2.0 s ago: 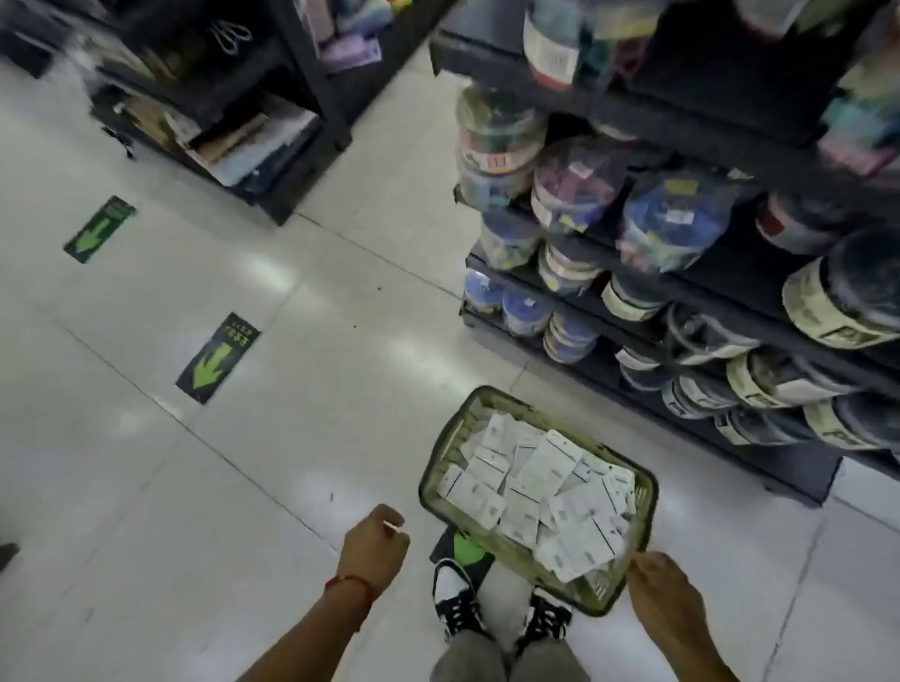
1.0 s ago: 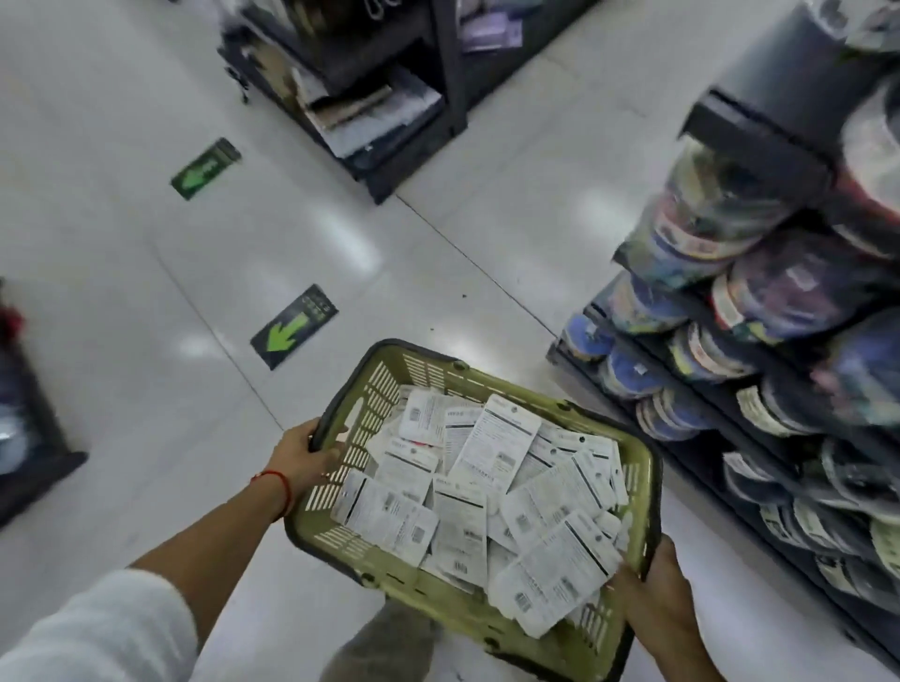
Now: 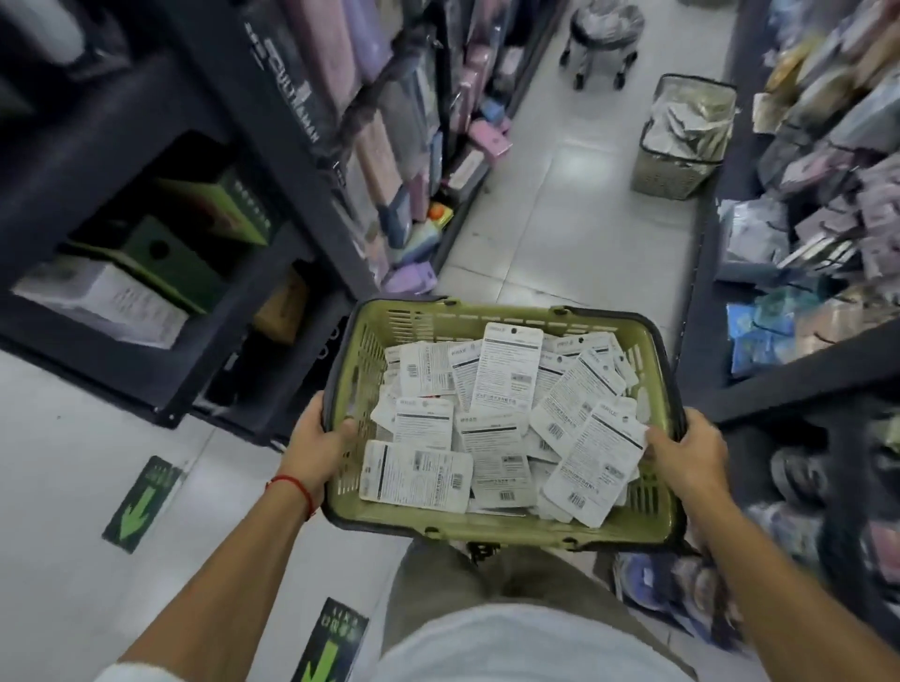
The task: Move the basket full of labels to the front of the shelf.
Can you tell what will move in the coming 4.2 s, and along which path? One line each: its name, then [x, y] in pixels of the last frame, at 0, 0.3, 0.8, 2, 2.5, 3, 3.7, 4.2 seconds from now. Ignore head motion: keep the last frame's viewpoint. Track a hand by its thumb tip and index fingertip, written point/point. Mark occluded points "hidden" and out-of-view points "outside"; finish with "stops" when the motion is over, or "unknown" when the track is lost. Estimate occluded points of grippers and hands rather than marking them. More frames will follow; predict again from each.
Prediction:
green shopping basket of packs: [502, 425] [553, 245] [620, 68] outside outside outside outside [708, 26]
white correction tape pack with red corner: [416, 475] [474, 288] [550, 101] outside outside outside outside [689, 17]
left hand: [357, 418]/[357, 393] [427, 237]/[436, 211] [515, 63]/[524, 41] outside outside outside outside [707, 6]/[706, 7]
right hand: [647, 426]/[654, 424] [685, 273]/[692, 276] [724, 114]/[736, 106] outside outside outside [705, 39]/[704, 47] [695, 63]/[689, 66]

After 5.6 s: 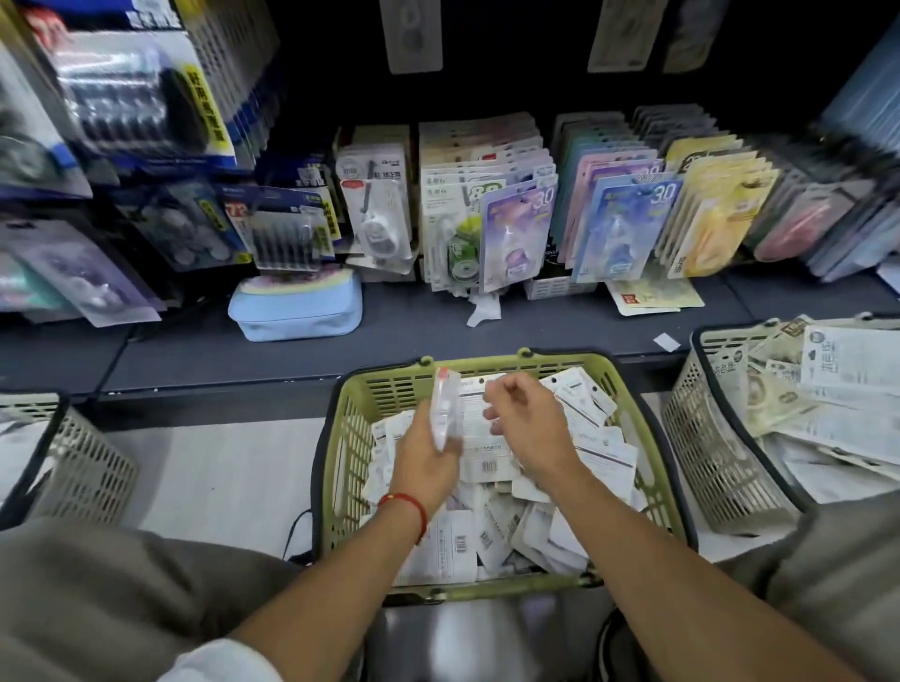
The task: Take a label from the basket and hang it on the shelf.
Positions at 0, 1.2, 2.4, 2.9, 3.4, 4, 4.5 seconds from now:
white correction tape pack with red corner: [446, 408] [442, 426] [410, 415] [413, 423] [396, 411] [372, 170] [228, 87]
white correction tape pack with red corner: hidden [594, 465] [429, 411] [428, 422] [415, 409] [398, 163] [254, 91]
white correction tape pack with red corner: hidden hidden [450, 416] [454, 427] [440, 415] [418, 137] [295, 57]
white correction tape pack with red corner: hidden hidden hidden hidden [561, 409] [478, 124] outside
left hand: [456, 430]/[452, 397] [453, 431]/[433, 396] [454, 410]/[424, 389] [471, 433]/[439, 400] [456, 414]/[419, 387] [447, 140]/[416, 123] [332, 79]/[249, 38]
right hand: [484, 389]/[485, 394] [555, 488]/[592, 445] [458, 405]/[455, 395] [492, 386]/[486, 397] [580, 401]/[566, 397] [464, 131]/[463, 136] [425, 24]/[436, 14]

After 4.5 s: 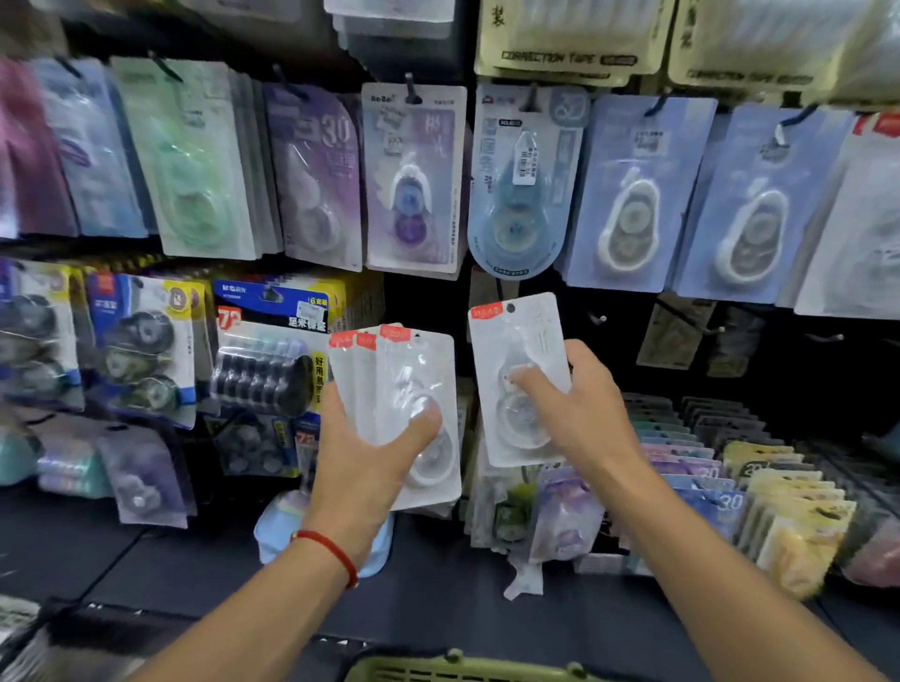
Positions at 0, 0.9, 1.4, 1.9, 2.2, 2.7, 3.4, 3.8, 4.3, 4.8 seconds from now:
white correction tape pack with red corner: [350, 401] [364, 407] [381, 420] [346, 409] [359, 417] [379, 406] [396, 401] [389, 392] [443, 397] [507, 378]
white correction tape pack with red corner: [370, 405] [385, 410] [405, 426] [395, 422] [407, 424] [439, 412] [517, 379] [512, 381] [505, 338] hidden
white correction tape pack with red corner: [419, 415] [438, 414] [470, 410] [517, 379] [508, 351] [508, 351] hidden hidden hidden hidden
white correction tape pack with red corner: [522, 380] [499, 326] [499, 326] hidden hidden hidden hidden hidden hidden hidden
left hand: [438, 409]/[377, 361] [460, 411]/[400, 372] [431, 385]/[410, 387] [415, 399]/[369, 375] [427, 400]/[383, 385] [420, 404]/[401, 383] [404, 416]/[385, 382] [397, 415]/[374, 367] [443, 426]/[431, 369] [472, 453]/[461, 388]
right hand: [518, 367]/[527, 360] [502, 354]/[513, 353] [474, 403]/[481, 393] [515, 361]/[519, 358] [509, 378]/[545, 343] [450, 418]/[450, 416] [525, 377]/[528, 370] [517, 371]/[526, 368] [458, 422]/[462, 409] [514, 391]/[512, 383]

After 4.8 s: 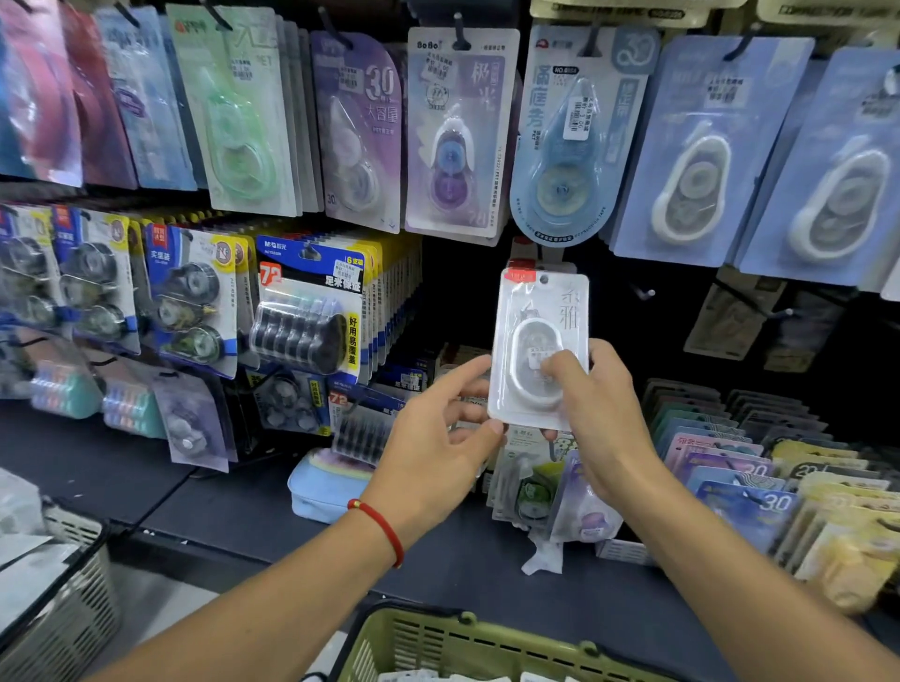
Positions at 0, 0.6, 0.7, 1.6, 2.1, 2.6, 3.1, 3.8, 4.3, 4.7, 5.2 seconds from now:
white correction tape pack with red corner: [540, 347] [531, 315] [525, 299] [527, 384] stops
left hand: [498, 422]/[492, 355] [355, 411]/[361, 336] [358, 419]/[359, 340] outside/[446, 632] outside outside outside outside outside outside outside
right hand: [547, 361]/[546, 355] [515, 384]/[516, 328] [512, 376]/[508, 320] [556, 657]/[547, 633] outside outside outside outside outside outside outside

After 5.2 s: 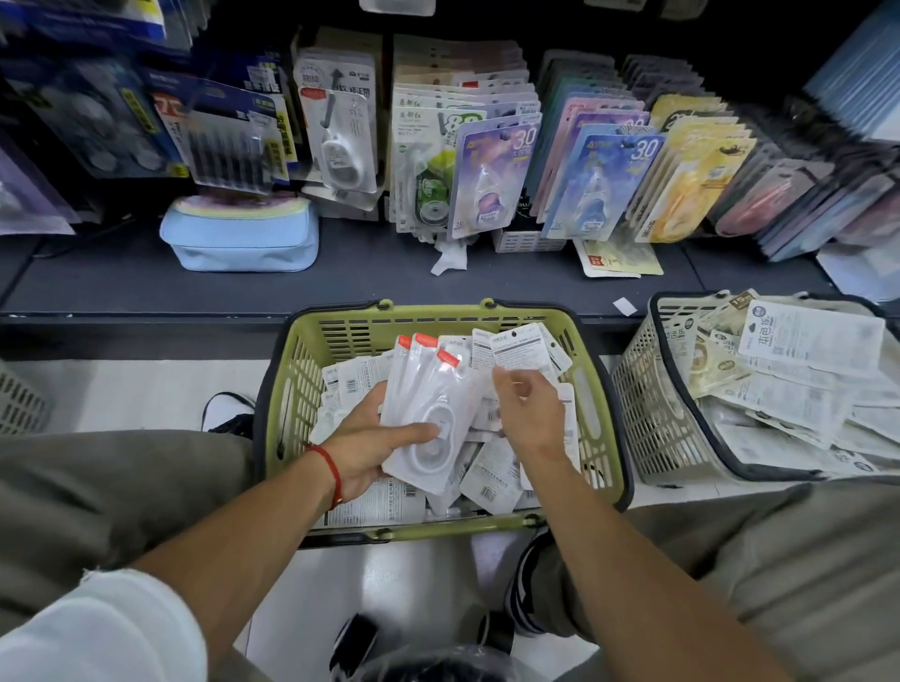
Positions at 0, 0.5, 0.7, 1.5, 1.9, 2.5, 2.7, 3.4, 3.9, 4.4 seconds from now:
white correction tape pack with red corner: [398, 387] [380, 377] [370, 359] outside outside outside outside outside outside outside
white correction tape pack with red corner: [418, 391] [401, 377] [391, 355] outside outside outside outside outside outside outside
white correction tape pack with red corner: [439, 420] [422, 400] [418, 380] [301, 6] outside outside outside outside outside hidden
white correction tape pack with red corner: [523, 354] [525, 374] [515, 368] outside outside outside outside hidden hidden hidden
left hand: [443, 434]/[425, 385] [433, 414]/[409, 373] [425, 388]/[404, 351] [320, 17]/outside outside outside outside outside outside outside
right hand: [495, 372]/[504, 377] [534, 417]/[538, 408] [547, 363]/[535, 362] outside outside outside outside/[347, 20] outside outside outside

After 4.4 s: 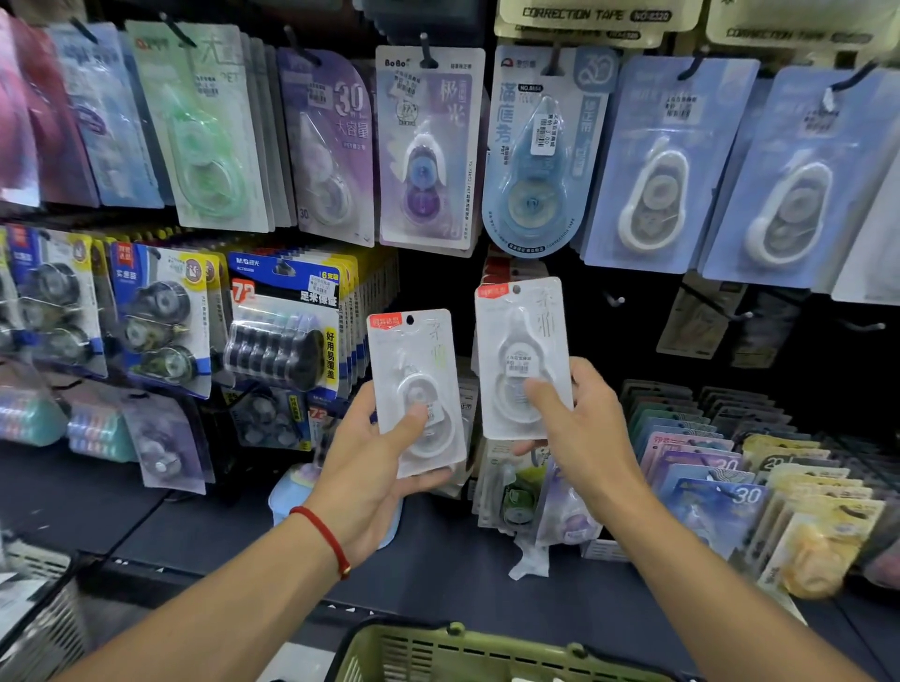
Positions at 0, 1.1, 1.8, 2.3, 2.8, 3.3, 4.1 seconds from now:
white correction tape pack with red corner: [418, 392] [514, 358] [500, 316] [498, 311] [506, 335] stops
left hand: [427, 402]/[423, 376] [490, 442]/[466, 367] [336, 439]/[338, 361] [318, 456]/[334, 380] outside outside outside/[344, 677]
right hand: [531, 381]/[531, 370] [525, 368]/[525, 356] [478, 394]/[488, 343] [495, 377]/[494, 331] outside outside outside

